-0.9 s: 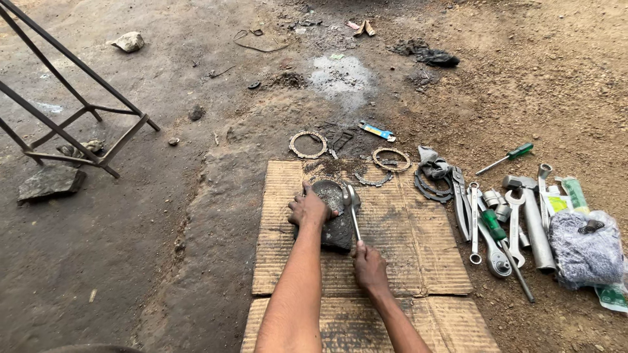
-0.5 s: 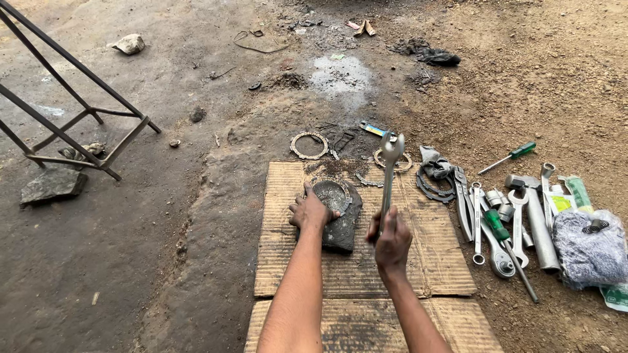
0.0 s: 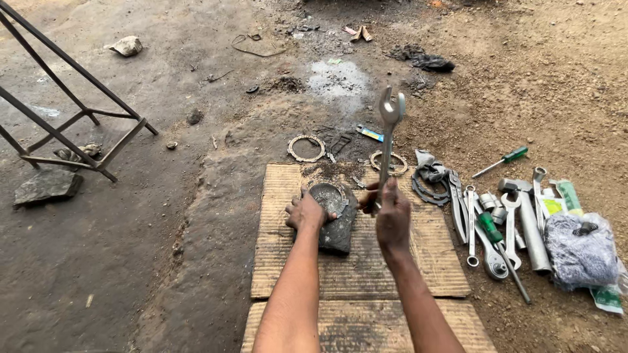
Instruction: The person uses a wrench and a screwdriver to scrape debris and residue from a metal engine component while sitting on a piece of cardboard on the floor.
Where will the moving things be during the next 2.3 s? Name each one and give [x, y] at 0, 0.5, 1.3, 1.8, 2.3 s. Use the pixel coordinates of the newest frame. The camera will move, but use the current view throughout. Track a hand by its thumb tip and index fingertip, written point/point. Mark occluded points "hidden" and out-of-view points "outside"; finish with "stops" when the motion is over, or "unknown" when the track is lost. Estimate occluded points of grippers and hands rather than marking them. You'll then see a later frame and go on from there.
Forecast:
large silver open-end wrench: [386, 157] [399, 143] [366, 223] [361, 221] [349, 233]
right hand: [391, 190]/[368, 203] [400, 185]/[378, 197] [369, 238]/[355, 263] [370, 236]/[354, 262] [364, 242]/[349, 271]

